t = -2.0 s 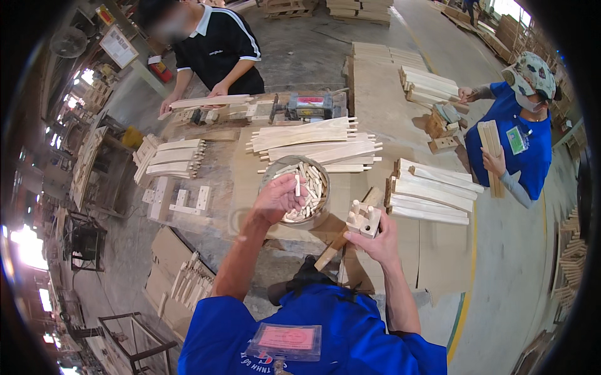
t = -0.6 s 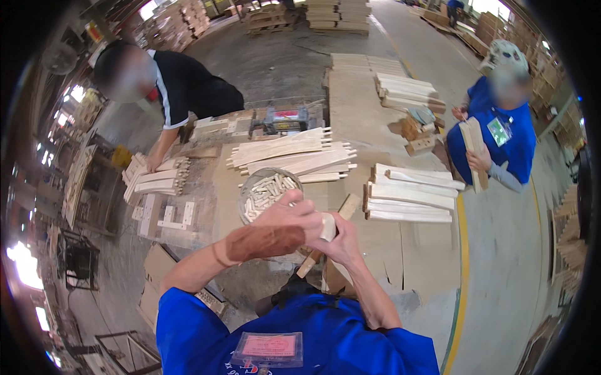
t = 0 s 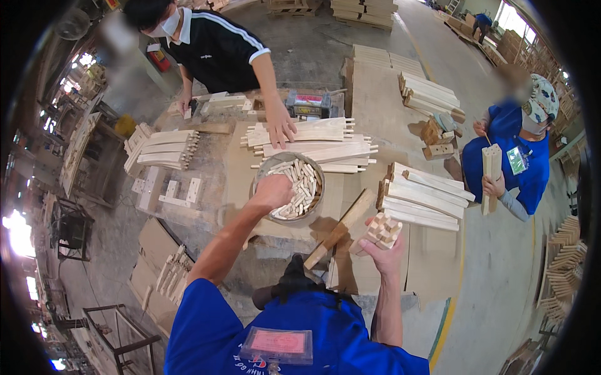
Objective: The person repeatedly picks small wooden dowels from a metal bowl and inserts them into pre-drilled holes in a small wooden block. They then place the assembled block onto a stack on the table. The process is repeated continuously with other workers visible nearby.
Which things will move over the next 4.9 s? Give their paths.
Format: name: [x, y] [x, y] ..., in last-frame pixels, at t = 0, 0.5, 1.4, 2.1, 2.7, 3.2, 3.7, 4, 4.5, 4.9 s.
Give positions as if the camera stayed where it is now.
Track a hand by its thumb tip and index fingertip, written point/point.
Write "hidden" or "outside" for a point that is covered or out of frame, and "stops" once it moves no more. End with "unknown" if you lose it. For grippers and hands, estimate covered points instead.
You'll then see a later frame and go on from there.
pair of curved wooden slats with drilled ends: [380, 233] [376, 237] [374, 238] [433, 287] [362, 262] [375, 243] [373, 246] [357, 244] [347, 252] [343, 239]
flat wooden striking stick: [340, 229] [340, 229] [355, 222] [349, 218] stops
small wooden dowel: hidden hidden hidden hidden hidden hidden hidden [330, 206] [352, 238] [368, 217]
left hand: [293, 194]/[285, 193] [309, 196]/[304, 185] [276, 247]/[289, 223] [334, 244]/[329, 223] [381, 285]/[382, 245] [382, 266]/[382, 227] [292, 188]/[289, 186] [325, 203]/[327, 197] [345, 238]/[348, 230] [341, 226]/[348, 212]
right hand: [359, 242]/[376, 220] [357, 244]/[375, 223] [358, 249]/[373, 224] [474, 299]/[473, 279] [390, 266]/[376, 261] [370, 271]/[395, 212] [350, 263]/[368, 225] [340, 262]/[353, 225] [329, 265]/[337, 228] [326, 251]/[339, 216]

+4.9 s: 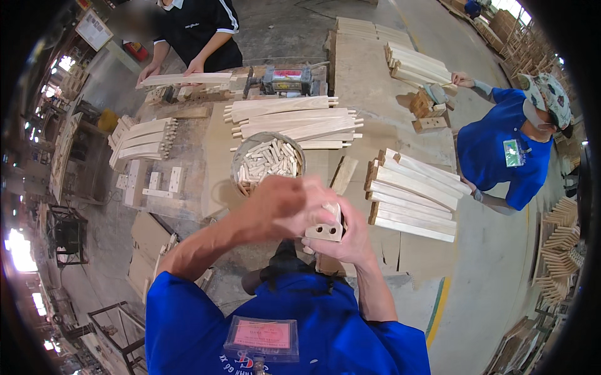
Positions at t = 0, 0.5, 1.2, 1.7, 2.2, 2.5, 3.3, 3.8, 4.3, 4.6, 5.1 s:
pair of curved wooden slats with drilled ends: [325, 225] [355, 192] [360, 212] [339, 214] [329, 216] [334, 214] [381, 209] [360, 213] [338, 214] [327, 216] [349, 225]
small wooden dowel: [350, 201] [368, 174] [372, 193] [346, 194] hidden hidden [395, 194] [373, 196] [347, 194] [358, 195] [375, 196]
small wooden dowel: hidden hidden hidden [320, 193] [334, 197] [338, 193] [381, 190] [359, 194] [333, 190] [319, 192] [350, 208]
small wooden dowel: hidden hidden hidden hidden hidden hidden hidden hidden [326, 212] [318, 216] [339, 227]
left hand: [320, 212]/[326, 197] [266, 183]/[263, 179] [261, 172]/[260, 171] [316, 183]/[311, 179] [325, 195]/[324, 187] [329, 195]/[331, 184] [285, 179]/[279, 176] [277, 178]/[273, 176] [325, 212]/[323, 205] [315, 215]/[312, 213] [318, 203]/[319, 199]
right hand: [307, 239]/[319, 200] [333, 218]/[346, 180] [337, 234]/[349, 196] [320, 238]/[333, 195] [313, 239]/[322, 195] [317, 237]/[324, 193] [356, 228]/[372, 190] [338, 236]/[353, 195] [317, 232]/[336, 192] [304, 226]/[329, 193] [318, 230]/[352, 200]

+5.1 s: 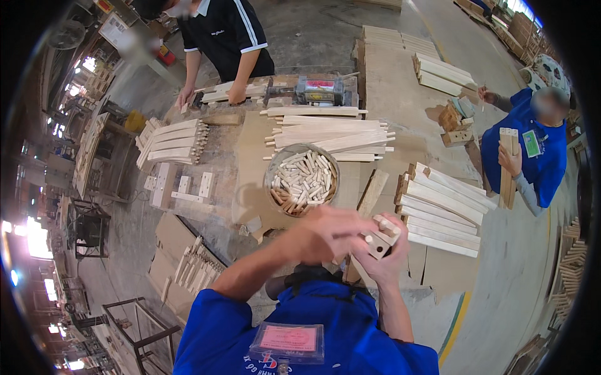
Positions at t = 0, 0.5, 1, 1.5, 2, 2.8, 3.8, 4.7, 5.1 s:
pair of curved wooden slats with drilled ends: [380, 239] [402, 224] [384, 221] [378, 220] [378, 218] [400, 222] [461, 272] [487, 279] [473, 263]
flat wooden striking stick: [364, 211] [364, 211] [364, 211] [364, 211] [364, 211] [364, 211] [449, 237] [374, 217] [362, 205]
small wooden dowel: [406, 212] [421, 213] [400, 205] hidden hidden hidden hidden hidden hidden
small wooden dowel: [382, 222] [410, 205] [389, 198] hidden hidden hidden hidden hidden hidden
small wooden dowel: [371, 241] [392, 217] [376, 214] hidden hidden hidden hidden hidden hidden
small wooden dowel: hidden hidden [331, 194] [380, 230] [382, 219] hidden hidden hidden hidden
left hand: [353, 217]/[353, 213] [295, 178]/[293, 176] [333, 201]/[335, 192] [385, 238]/[385, 221] [386, 225]/[385, 216] [371, 199]/[366, 176] [370, 248]/[375, 234] [350, 245]/[344, 230] [347, 234]/[342, 222]
right hand: [350, 243]/[384, 214] [373, 228]/[403, 206] [359, 229]/[393, 201] [353, 230]/[383, 201] [355, 224]/[388, 196] [383, 236]/[412, 213] [438, 283]/[459, 252] [500, 306]/[496, 286] [496, 289]/[488, 269]

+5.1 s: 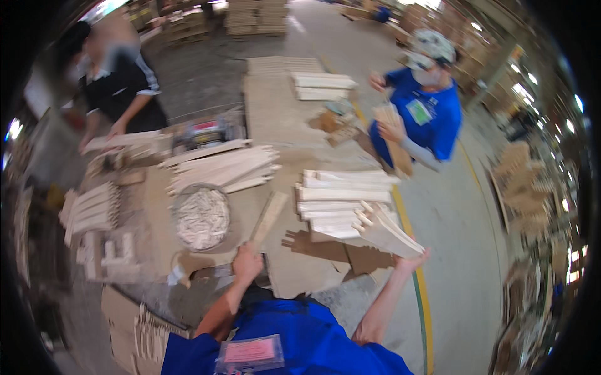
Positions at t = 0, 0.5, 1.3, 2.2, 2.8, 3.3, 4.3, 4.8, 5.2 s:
pair of curved wooden slats with drilled ends: [391, 234] [227, 154] [210, 155] [210, 155] [210, 155] hidden hidden hidden hidden
pair of curved wooden slats with drilled ends: [343, 232] [343, 232] [343, 221] [293, 241] [270, 241] [258, 242] [259, 259] [259, 238] [254, 240]
small wooden dowel: hidden hidden hidden hidden hidden [255, 230] [261, 252] [269, 226] [261, 227]
left hand: [260, 255]/[251, 245] [243, 267]/[240, 254] [200, 250]/[199, 242] [215, 219]/[208, 214] [203, 213]/[205, 211] [243, 230]/[250, 224] [244, 253]/[249, 241] [203, 216]/[200, 216] [212, 214]/[213, 210]
right hand: [428, 245]/[411, 233] [273, 121]/[260, 126] [328, 235]/[325, 223] [282, 255]/[294, 221] [260, 260]/[265, 224] [251, 261]/[254, 225] [248, 269]/[250, 238] [251, 256]/[258, 224] [248, 257]/[256, 224]

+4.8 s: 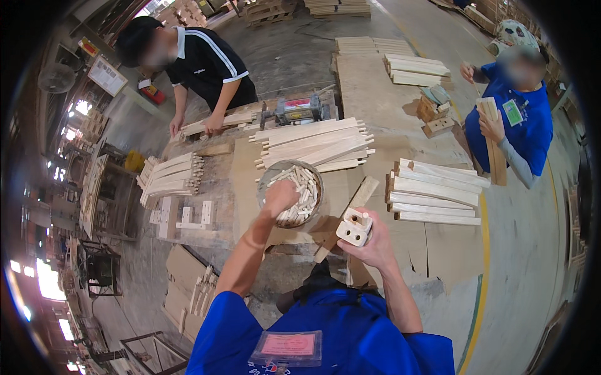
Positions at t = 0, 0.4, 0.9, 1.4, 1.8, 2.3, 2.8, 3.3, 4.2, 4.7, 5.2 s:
pair of curved wooden slats with drilled ends: [354, 229] [348, 229] [454, 270] [459, 296] [373, 235] [352, 241] [355, 237] [362, 220] [352, 220] [361, 228] [363, 218]
small wooden dowel: [364, 217] [357, 216] [518, 280] [503, 317] [386, 223] [377, 226] [368, 229] [377, 208] [359, 206] [374, 220] [377, 205]
small wooden dowel: hidden hidden [412, 235] [410, 227] [373, 221] [352, 226] [355, 225] [364, 206] [347, 204] [360, 215] [363, 202]
small wooden dowel: hidden hidden hidden hidden hidden hidden hidden hidden [340, 213] [349, 227] [351, 215]
left hand: [296, 193]/[293, 193] [309, 195]/[310, 191] [377, 231]/[381, 223] [405, 228]/[404, 224] [361, 218]/[359, 213] [339, 245]/[345, 236] [305, 193]/[313, 181] [292, 188]/[293, 186] [339, 217]/[336, 213] [331, 217]/[335, 212] [285, 193]/[292, 187]
right hand: [339, 244]/[354, 212] [337, 245]/[351, 212] [468, 290]/[492, 253] [457, 313]/[485, 286] [356, 255]/[367, 216] [337, 258]/[342, 223] [339, 253]/[351, 218] [345, 236]/[362, 204] [335, 236]/[351, 203] [341, 240]/[358, 211] [344, 233]/[362, 202]

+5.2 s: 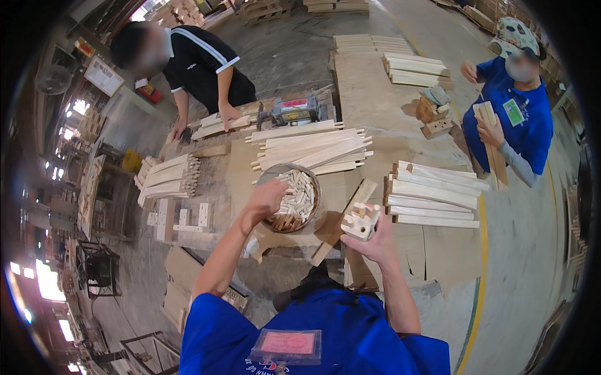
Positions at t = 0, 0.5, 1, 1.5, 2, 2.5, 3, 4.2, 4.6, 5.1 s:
pair of curved wooden slats with drilled ends: [361, 223] [345, 225] [342, 227] [364, 223] [428, 246] [419, 247] [411, 252] [401, 250] [396, 241] [375, 237]
flat wooden striking stick: [343, 222] [343, 222] [343, 222] [343, 222] [347, 214] [411, 216] [404, 231] [334, 229] stops
left hand: [283, 195]/[289, 189] [329, 238]/[337, 228] [324, 232]/[333, 228] [333, 209]/[336, 185] [341, 244]/[333, 229] [332, 247]/[331, 217] [322, 257]/[322, 227] [410, 269]/[404, 228] [384, 257]/[386, 224] [314, 194]/[309, 191]
right hand: [342, 238]/[360, 207] [330, 241]/[346, 209] [325, 239]/[339, 209] [348, 239]/[371, 203] [409, 250]/[459, 221] [402, 245]/[450, 214] [394, 250]/[439, 218] [416, 236]/[395, 229] [373, 263]/[391, 222] [351, 256]/[366, 221]

